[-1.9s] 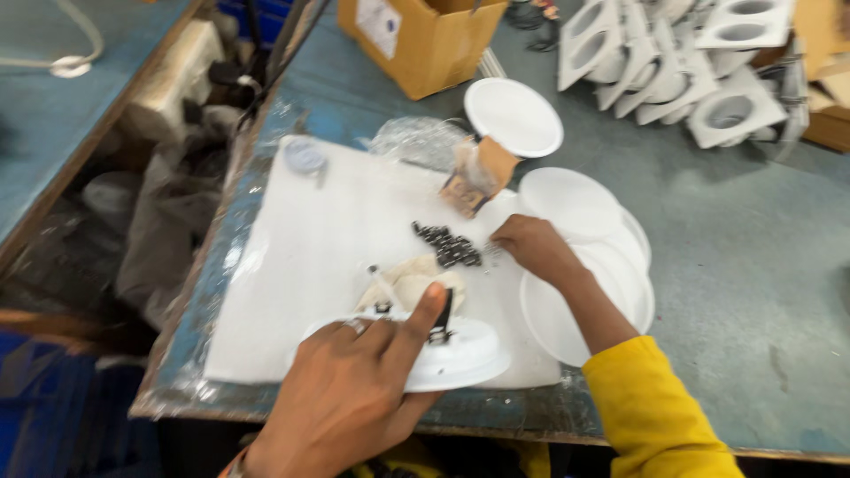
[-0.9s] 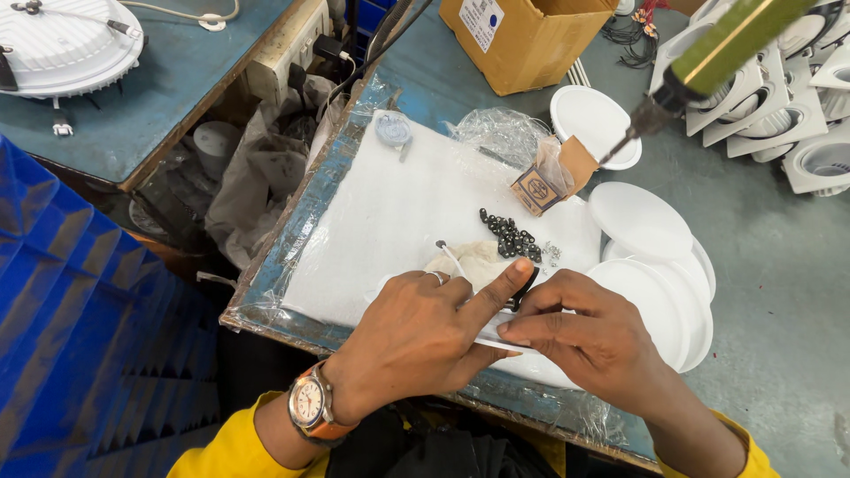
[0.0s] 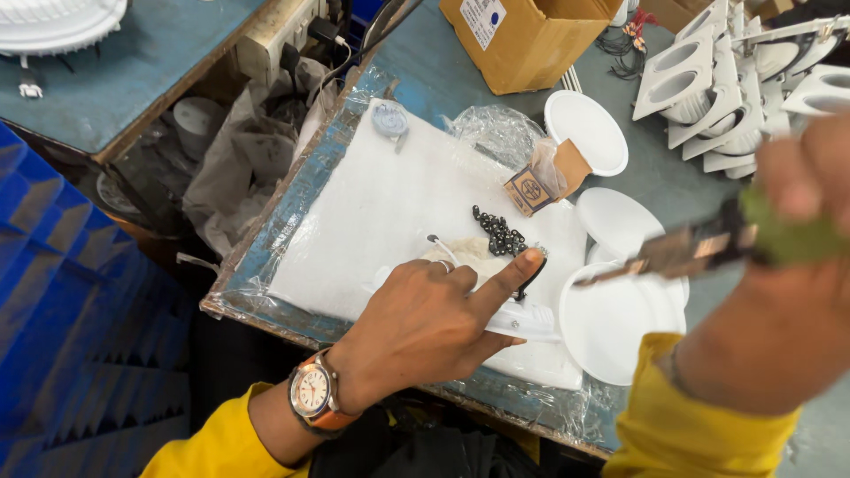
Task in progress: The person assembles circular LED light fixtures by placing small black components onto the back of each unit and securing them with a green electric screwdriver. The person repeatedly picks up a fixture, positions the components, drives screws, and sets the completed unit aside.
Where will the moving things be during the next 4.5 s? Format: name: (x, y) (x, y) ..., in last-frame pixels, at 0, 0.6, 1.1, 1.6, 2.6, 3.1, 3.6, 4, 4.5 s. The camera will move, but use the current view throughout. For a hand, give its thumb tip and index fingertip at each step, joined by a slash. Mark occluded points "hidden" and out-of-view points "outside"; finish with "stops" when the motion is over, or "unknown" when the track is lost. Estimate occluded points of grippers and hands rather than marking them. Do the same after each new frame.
round white ribbed LED fixture: (471, 313) (467, 312) (460, 304) (427, 360) (461, 308) (441, 311) stops
green electric screwdriver: (773, 228) (705, 318) (686, 332) (681, 273) (618, 43) stops
left hand: (512, 346)/(531, 249) (511, 344)/(530, 246) (519, 344)/(531, 251) (417, 382)/(463, 343) (467, 419)/(464, 375) (376, 286)/(396, 280) (420, 302)/(415, 266) (449, 322)/(445, 288) (448, 325)/(442, 293)
right hand: outside (813, 306)/(812, 285) (805, 349)/(776, 368) (708, 244)/(720, 228) (508, 261)/(483, 222) (450, 326)/(446, 296) (462, 279)/(472, 289) (469, 301)/(476, 303) (482, 314)/(463, 296)

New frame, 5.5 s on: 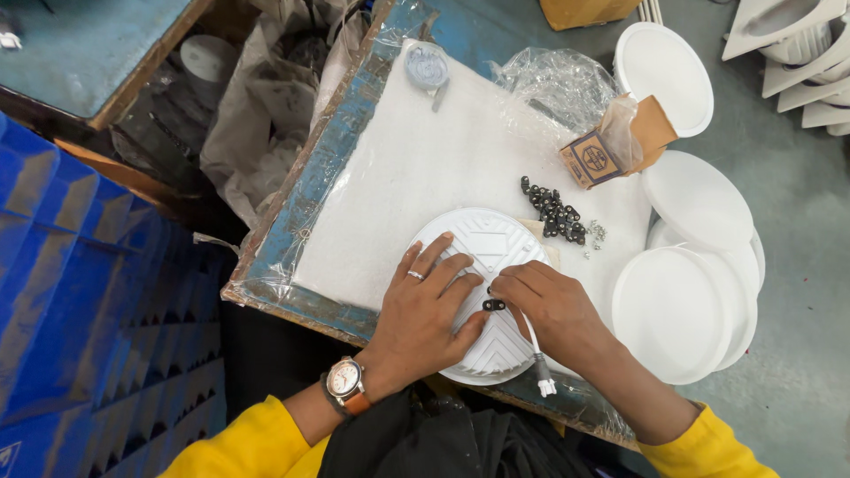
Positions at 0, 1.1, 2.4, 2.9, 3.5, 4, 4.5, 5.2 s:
green electric screwdriver: outside outside outside outside (774, 251) (732, 277) (732, 285) (722, 276)
left hand: (480, 317)/(476, 280) (483, 315)/(479, 279) (496, 332)/(500, 291) (503, 326)/(493, 271) (502, 335)/(501, 274) (514, 345)/(503, 275) (506, 345)/(512, 301) (508, 345)/(507, 298)
right hand: (511, 303)/(497, 287) (510, 295)/(508, 283) (509, 253)/(516, 252) unknown

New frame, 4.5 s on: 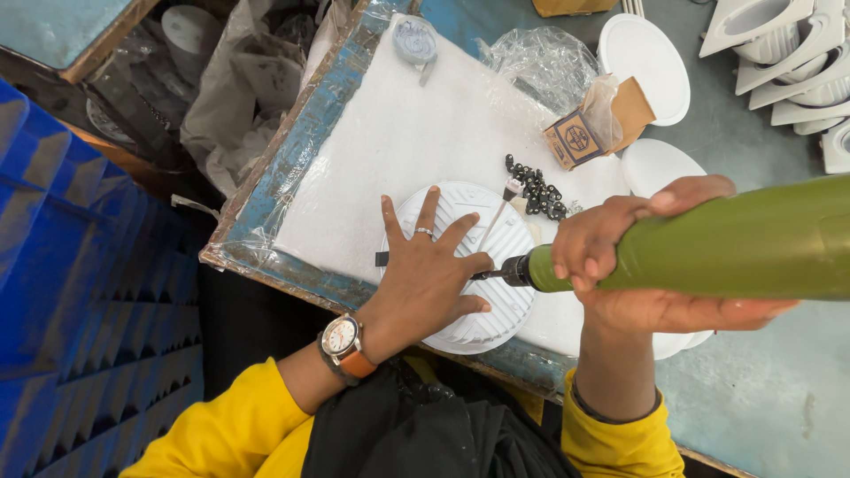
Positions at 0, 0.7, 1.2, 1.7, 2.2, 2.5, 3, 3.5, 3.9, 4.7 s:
green electric screwdriver: (691, 248) (682, 239) (684, 235) (805, 120) hidden hidden hidden (782, 51) hidden hidden
small black cable clamp: (478, 275) (477, 274) (475, 271) (475, 268) (506, 313) (510, 318) (451, 271) (455, 249) (462, 252) (474, 271)
left hand: (482, 313)/(489, 271) (484, 313)/(484, 269) (480, 310)/(479, 265) (477, 281)/(473, 269) (473, 313)/(471, 294) (493, 324)/(491, 298) (455, 285)/(449, 273) (454, 257)/(450, 245) (462, 261)/(458, 250) (468, 280)/(469, 272)
right hand: (821, 316)/(662, 217) (830, 304)/(673, 201) (785, 288)/(642, 208) (758, 200)/(716, 127) (514, 242)/(514, 228) (558, 277)/(563, 270) (492, 253)/(491, 225) (488, 269)/(481, 256) (480, 308)/(473, 288) (472, 318)/(470, 292)

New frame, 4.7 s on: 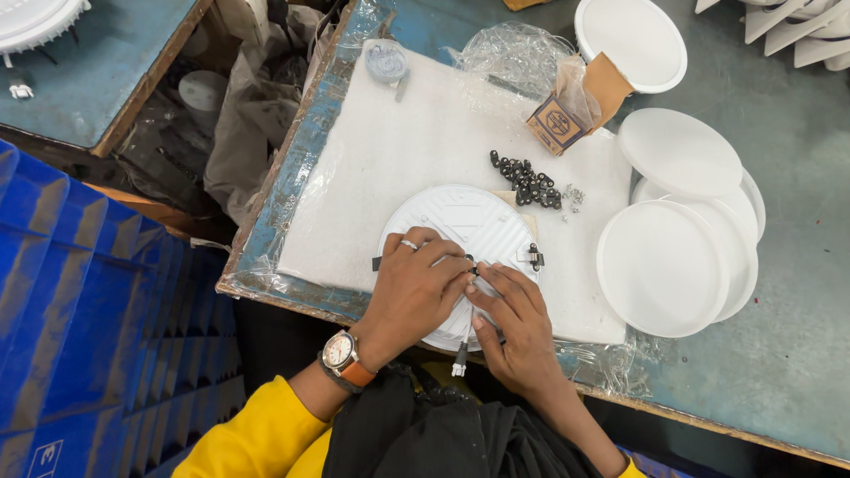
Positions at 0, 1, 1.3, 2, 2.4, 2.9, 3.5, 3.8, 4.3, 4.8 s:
green electric screwdriver: hidden hidden outside (680, 184) (673, 205) (661, 227) (658, 217) (657, 222) (655, 245) (667, 208)
left hand: (466, 279)/(466, 271) (465, 270)/(465, 273) (465, 269)/(466, 272) (464, 274)/(461, 279) (464, 276)/(461, 282) (466, 280)/(460, 285) (482, 322)/(463, 278) stops

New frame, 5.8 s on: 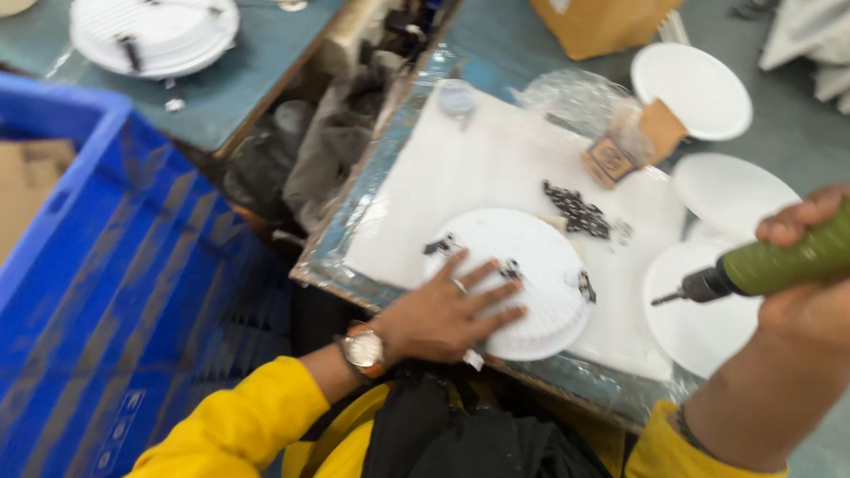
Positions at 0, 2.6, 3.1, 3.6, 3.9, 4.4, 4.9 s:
round white ribbed LED fixture: (507, 283) hidden hidden (519, 64) stops
green electric screwdriver: (773, 262) hidden hidden hidden hidden outside outside

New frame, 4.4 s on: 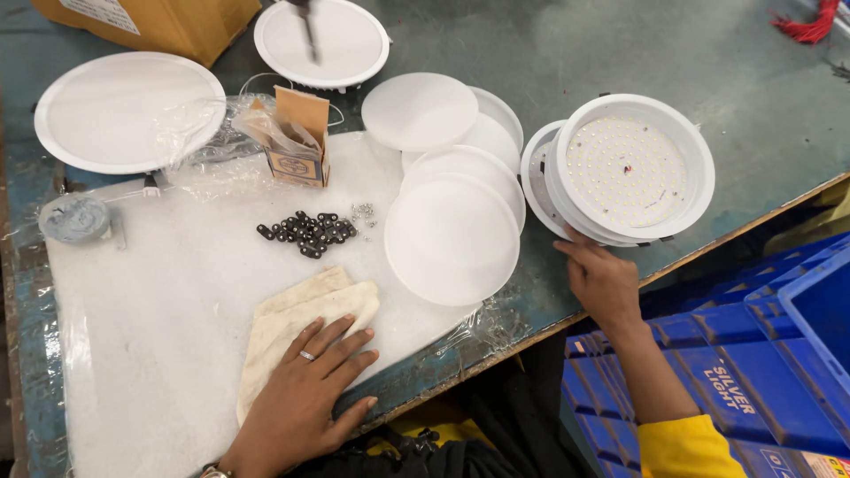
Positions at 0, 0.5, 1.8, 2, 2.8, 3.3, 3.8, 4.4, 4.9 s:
stack of round white LED housings: (604, 189) (571, 193) stops
round white housing with exposed LEDs: (634, 166) (632, 167) (185, 362) (216, 322) (282, 268) (278, 273) (282, 270) (283, 267) (291, 266)
white diffuser disc: (452, 242) (452, 242) (448, 248) (449, 258) (350, 277) (346, 276) (322, 286) (312, 284) (301, 287)
left hand: (371, 402)/(374, 355) (373, 394)/(371, 351) (82, 428)/(88, 362) (129, 364)/(130, 316) (231, 287)/(261, 249) (301, 355)/(236, 272) (279, 328)/(229, 266) (274, 314)/(225, 257) (262, 307)/(216, 256)
right hand: (569, 254)/(559, 245) (720, 158)/(717, 169) (517, 261)/(507, 254) (515, 247)/(526, 253) (404, 251)/(412, 220) (405, 255)/(414, 226) (381, 275)/(401, 232) (369, 277)/(389, 230) (355, 277)/(375, 226)

